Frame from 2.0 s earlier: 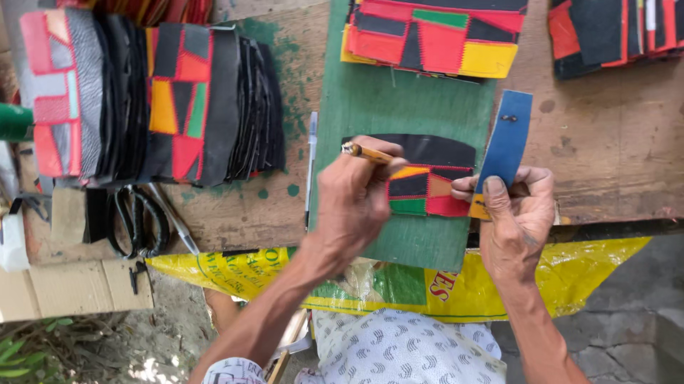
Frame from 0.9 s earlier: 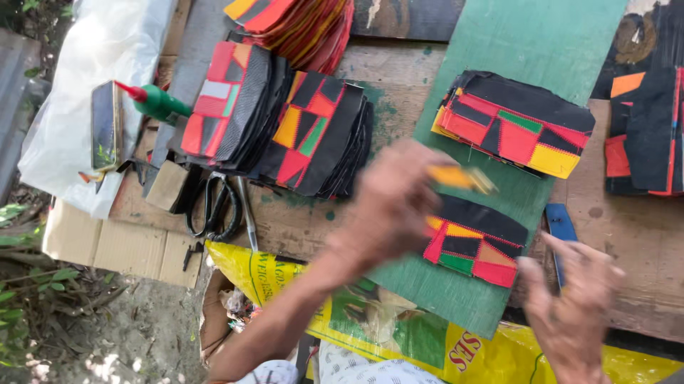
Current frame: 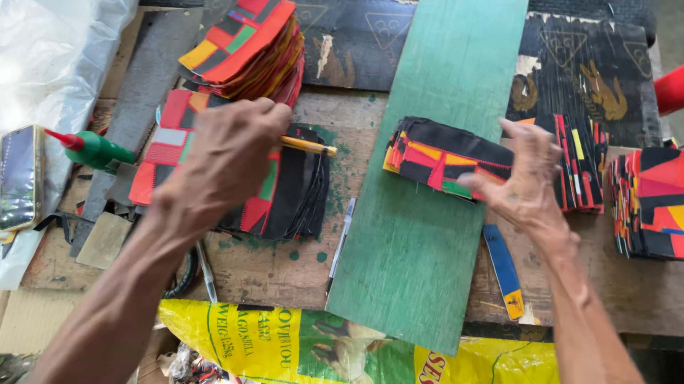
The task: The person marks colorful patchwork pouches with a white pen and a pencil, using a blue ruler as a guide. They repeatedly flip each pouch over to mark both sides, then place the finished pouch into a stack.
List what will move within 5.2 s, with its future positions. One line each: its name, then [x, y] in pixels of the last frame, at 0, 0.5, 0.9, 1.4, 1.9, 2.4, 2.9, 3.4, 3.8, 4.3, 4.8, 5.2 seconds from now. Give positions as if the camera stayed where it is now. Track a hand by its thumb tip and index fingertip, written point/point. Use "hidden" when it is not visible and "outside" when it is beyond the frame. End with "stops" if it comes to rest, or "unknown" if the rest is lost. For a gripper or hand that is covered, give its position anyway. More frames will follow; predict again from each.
yellow pencil: [302, 145] [361, 223] [381, 228] [421, 206] [409, 206] [413, 209] [413, 209] [413, 209] [414, 210] [415, 211] [419, 212] [410, 207]
blue ruler with yellow tip: [502, 271] [502, 271] [525, 268] [473, 219] [450, 233] [447, 234] [451, 233] [451, 233] [450, 233] [450, 234] [443, 234] [433, 234]
patchwork pouch with yellow center patch and green stripe: [262, 181] [401, 263] [421, 266] [424, 259] [424, 259] [422, 259] stops
left hand: [265, 139]/[271, 130] [372, 231]/[364, 228] [388, 239]/[373, 230] [416, 217]/[422, 208] [406, 229]/[409, 221] [406, 230]/[407, 223] [407, 230]/[408, 224] [408, 232]/[407, 224] [408, 233]/[405, 225] [408, 232]/[405, 223] [409, 233]/[407, 223] [388, 231]/[393, 220]
right hand: [461, 185]/[505, 128] [515, 224]/[529, 210] [513, 283]/[534, 278] [468, 270]/[495, 239] [455, 301]/[471, 279] [448, 298]/[449, 286] [424, 304]/[423, 277] [415, 290]/[426, 260] [415, 290]/[427, 260] [415, 290]/[427, 261] [408, 290]/[427, 250] [409, 290]/[427, 248]

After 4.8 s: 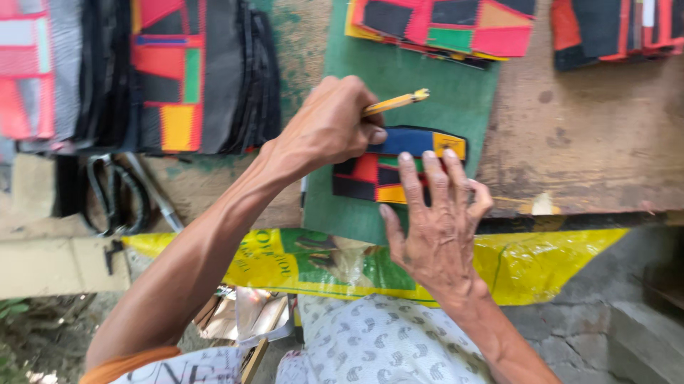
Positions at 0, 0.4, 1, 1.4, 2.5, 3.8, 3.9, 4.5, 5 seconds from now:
yellow pencil: [392, 103] [379, 97] [387, 105] [399, 115] [440, 50] [544, 131] [534, 92] [534, 99] [320, 101]
left hand: [380, 136]/[378, 122] [353, 137]/[359, 120] [350, 128]/[358, 124] [353, 138]/[359, 124] [462, 79]/[457, 76] [494, 137]/[511, 125] [485, 123]/[498, 113] [486, 118]/[502, 109] [339, 122]/[338, 114]
right hand: [385, 209]/[405, 157] [387, 209]/[405, 155] [385, 210]/[401, 155] [371, 197]/[387, 148] [365, 200]/[379, 154] [367, 204]/[382, 142] [367, 202]/[384, 151] [365, 205]/[384, 161] [364, 203]/[368, 144]

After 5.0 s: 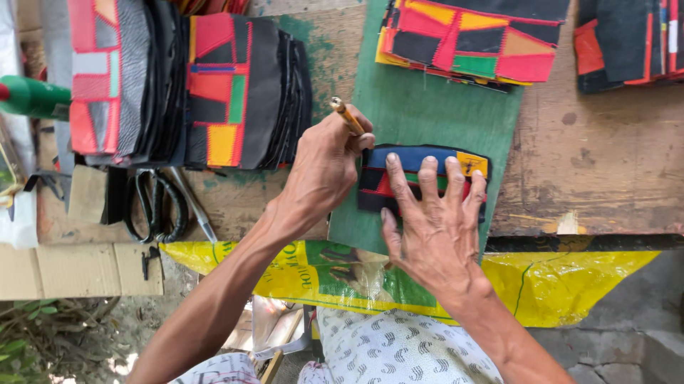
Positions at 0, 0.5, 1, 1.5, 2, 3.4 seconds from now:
yellow pencil: [348, 117] [416, 112] [452, 107] [346, 153] [365, 146] [350, 135]
left hand: [365, 137]/[364, 130] [400, 137]/[395, 126] [443, 130]/[470, 108] [358, 153]/[359, 141] [368, 160]/[365, 153] [372, 146]/[369, 141]

